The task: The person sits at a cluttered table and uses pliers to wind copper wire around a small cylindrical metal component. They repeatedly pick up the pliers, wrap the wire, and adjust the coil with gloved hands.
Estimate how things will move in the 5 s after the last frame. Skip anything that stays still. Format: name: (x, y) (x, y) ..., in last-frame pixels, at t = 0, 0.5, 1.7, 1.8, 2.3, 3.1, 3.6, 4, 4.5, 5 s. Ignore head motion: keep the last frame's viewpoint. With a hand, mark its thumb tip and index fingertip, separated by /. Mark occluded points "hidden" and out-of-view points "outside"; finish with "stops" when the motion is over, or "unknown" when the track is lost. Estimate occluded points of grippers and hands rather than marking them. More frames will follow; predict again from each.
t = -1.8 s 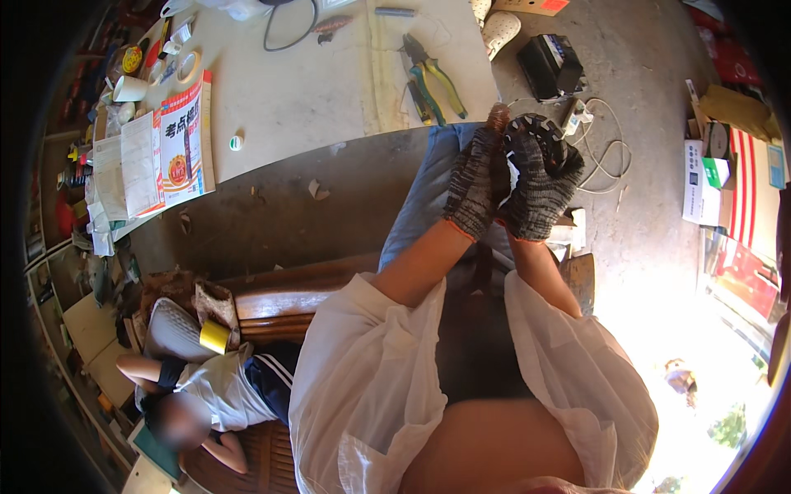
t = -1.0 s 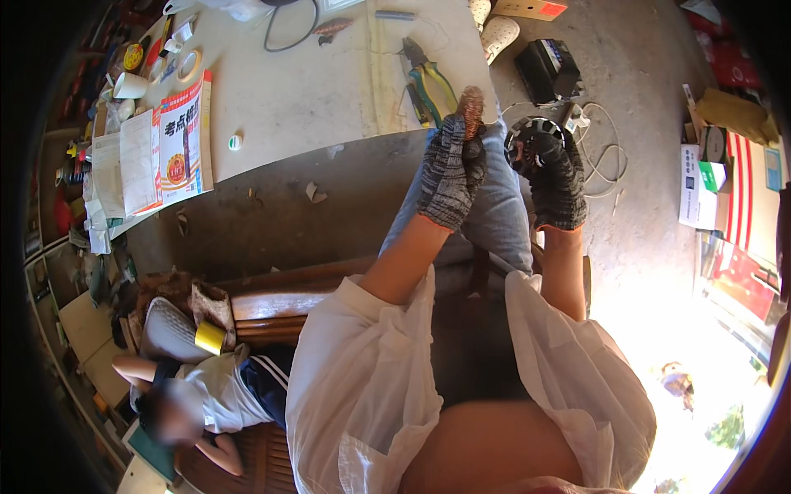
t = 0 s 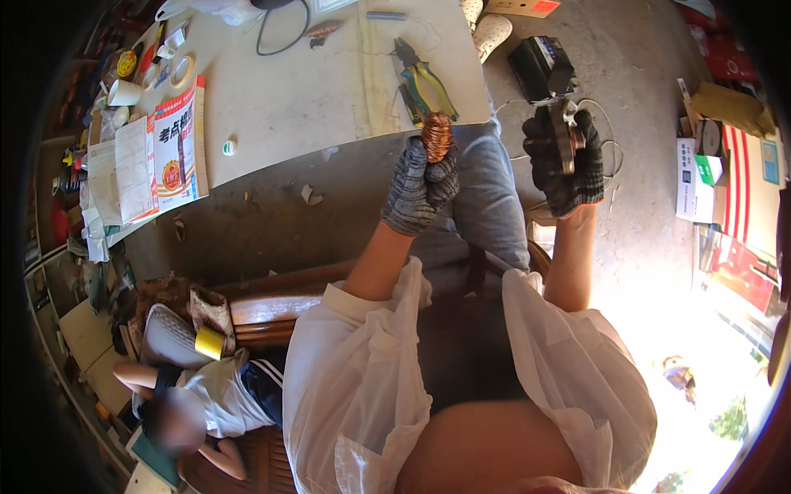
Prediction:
copper wire bundle: (436, 136) (487, 205) (466, 150) (467, 150) (479, 154) (469, 169) (457, 166) (466, 161) (468, 160) (510, 151)
round slotted metal motor stator: (564, 136) (560, 118) (530, 165) (527, 155) (533, 163) (479, 198) (478, 208) (482, 212) (488, 204) (513, 207)
left hand: (411, 142)/(449, 139) (460, 205)/(473, 182) (441, 141)/(455, 145) (441, 143)/(453, 146) (451, 143)/(465, 148) (451, 152)/(455, 147) (443, 130)/(456, 167) (455, 150)/(453, 161) (449, 160)/(461, 133) (486, 160)/(514, 136)
right hand: (579, 120)/(552, 111) (576, 105)/(572, 95) (531, 153)/(527, 138) (533, 146)/(524, 133) (537, 146)/(526, 135) (473, 194)/(481, 118) (477, 211)/(475, 153) (474, 212)/(477, 151) (480, 207)/(479, 149) (508, 192)/(513, 135)

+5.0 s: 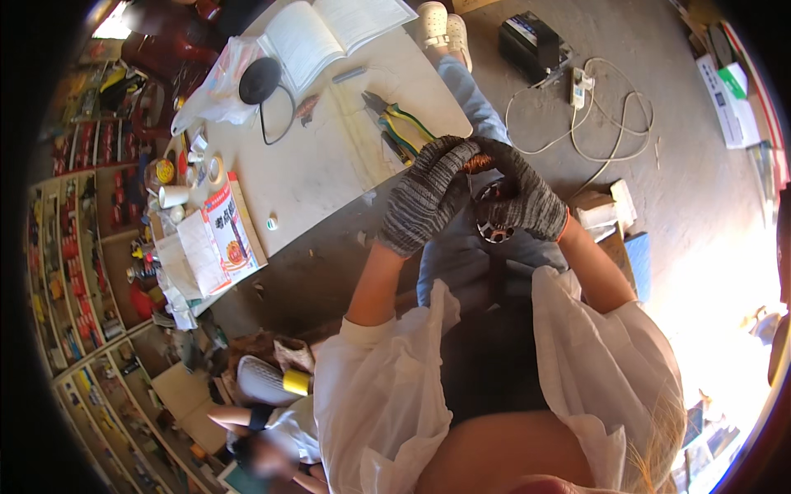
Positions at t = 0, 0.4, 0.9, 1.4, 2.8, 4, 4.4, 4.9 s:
copper wire bundle: (477, 163) (431, 133) (487, 194) (464, 163) (499, 209) (472, 178) (463, 163) (459, 163)
round slotted metal motor stator: (497, 216) (506, 178) (511, 128) (505, 161) (504, 148) (510, 173) stops
left hand: (460, 180)/(472, 148) (428, 148)/(426, 128) (472, 202)/(482, 183) (457, 174)/(446, 156) (496, 223)/(489, 200) (480, 191)/(457, 182) (468, 170)/(461, 156) (457, 172)/(454, 163)
right hand: (487, 204)/(476, 145) (513, 156)/(503, 142) (516, 104)/(510, 100) (518, 135)/(505, 131) (512, 124)/(505, 122) (519, 153)/(514, 145) (529, 151)/(510, 145) (525, 150)/(515, 146)

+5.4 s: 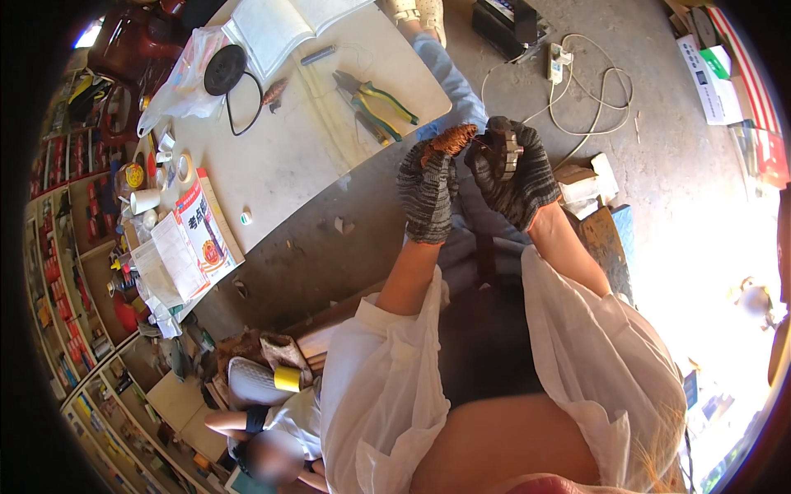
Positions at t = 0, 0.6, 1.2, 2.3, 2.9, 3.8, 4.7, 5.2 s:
copper wire bundle: (450, 142) (459, 153) (407, 156) (323, 171) (310, 158) (313, 160) (317, 168) (321, 165)
round slotted metal motor stator: (502, 151) (498, 151) (430, 164) (343, 160) (324, 153) stops
pliers with green and yellow handles: (370, 96) (370, 96) (370, 96) (370, 96) (367, 92) (365, 95) (363, 192) (363, 187)
left hand: (447, 150)/(444, 142) (446, 166)/(449, 152) (393, 168)/(404, 152) (310, 180)/(327, 157) (301, 166)/(311, 148) (308, 167)/(316, 149) (307, 175)/(320, 157) (309, 176)/(326, 155)
right hand: (500, 132)/(492, 131) (514, 127)/(497, 126) (445, 145)/(425, 128) (372, 137)/(376, 124) (366, 130)/(382, 97) (364, 114)/(385, 86) (373, 197)/(377, 208) (368, 181)/(363, 191)

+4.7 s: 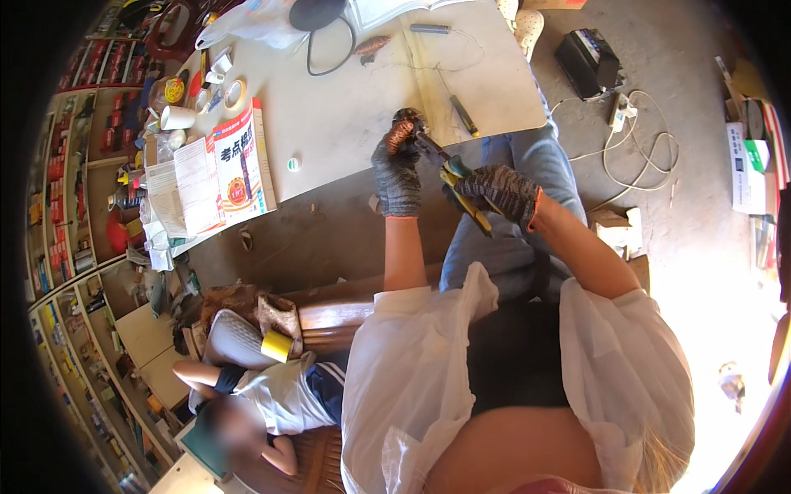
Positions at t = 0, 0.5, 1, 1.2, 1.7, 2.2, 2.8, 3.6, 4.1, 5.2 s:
copper wire bundle: (399, 135) (403, 134) (405, 130) (411, 130) (420, 129) (403, 131) (406, 129) (426, 127) (417, 120) (413, 137)
round slotted metal motor stator: (412, 126) (414, 127) (413, 125) (415, 124) (427, 122) (421, 122) (426, 120) (436, 123) (432, 125) (428, 126)
pliers with green and yellow handles: (452, 173) (454, 169) (450, 166) (455, 167) (471, 164) (465, 174) (474, 97) stops
left hand: (388, 138)/(405, 125) (387, 140)/(409, 125) (388, 137)/(409, 127) (397, 134)/(415, 127) (401, 128)/(417, 128) (385, 132)/(408, 123) (390, 128)/(414, 119) (431, 137)/(421, 114) (422, 127)/(416, 113) (397, 128)/(409, 119)
right hand: (458, 182)/(455, 194) (458, 164)/(448, 173) (449, 176)/(451, 192) (453, 189)/(465, 186) (478, 187)/(483, 172) (467, 198)/(469, 186) (478, 121)/(490, 102) (444, 134)/(440, 116) (445, 139)/(438, 124) (434, 137)/(432, 106)

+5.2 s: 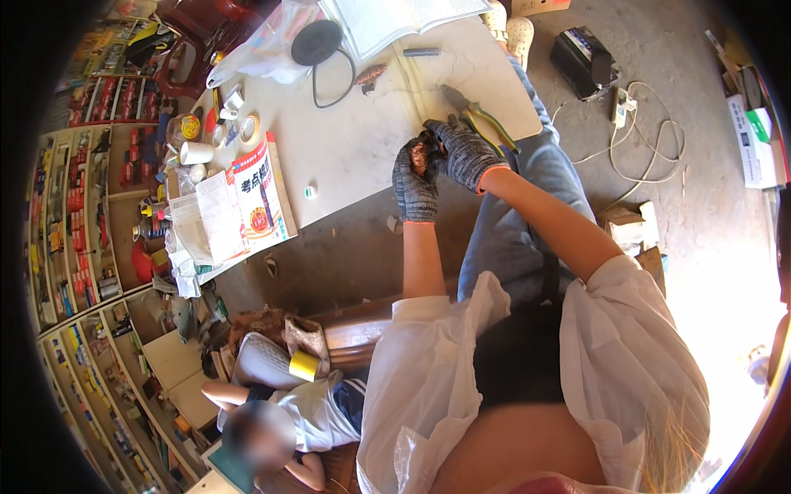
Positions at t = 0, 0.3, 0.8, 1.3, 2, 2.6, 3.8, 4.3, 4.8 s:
copper wire bundle: (419, 157) (422, 155) (428, 156) (425, 153) (441, 158) (442, 162) hidden (427, 143) (427, 145)
left hand: (403, 150)/(414, 140) (399, 148)/(410, 135) (403, 152)/(422, 136) (437, 151)/(430, 136) (453, 159)/(443, 144) (456, 164)/(445, 146) (439, 149)/(441, 132) (435, 146)/(425, 128) (425, 143)/(424, 128)
right hand: (438, 155)/(433, 126) (441, 154)/(439, 126) (441, 160)/(443, 138) (451, 155)/(445, 141) (437, 140)/(434, 140) (445, 140)/(439, 137) (432, 147)/(440, 133) (438, 160)/(438, 155) (436, 187)/(431, 175)

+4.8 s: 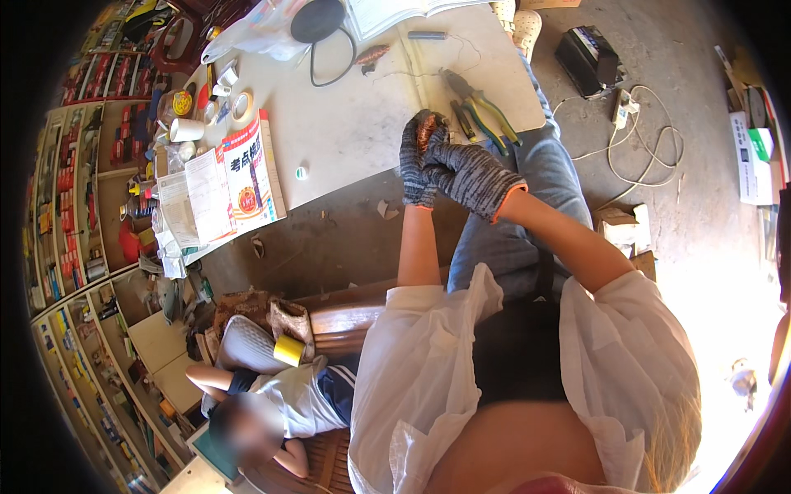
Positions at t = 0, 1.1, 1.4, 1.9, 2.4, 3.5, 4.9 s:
copper wire bundle: (425, 131) (438, 136) (437, 128) (438, 135) (437, 147) hidden (441, 134)
round slotted metal motor stator: (438, 125) (438, 121) (439, 121) (446, 136) hidden hidden (455, 135)
left hand: (424, 128)/(423, 113) (424, 127)/(434, 117) (422, 128)/(434, 115) (424, 130)/(429, 118) (424, 131)/(437, 126) (431, 130)/(433, 117) (422, 128)/(431, 120)
right hand: (433, 175)/(429, 162) (444, 137)/(453, 129) (437, 144)/(445, 134) (449, 137)/(441, 111) (443, 134)/(434, 118) (447, 128)/(453, 114) (455, 141)/(456, 111)

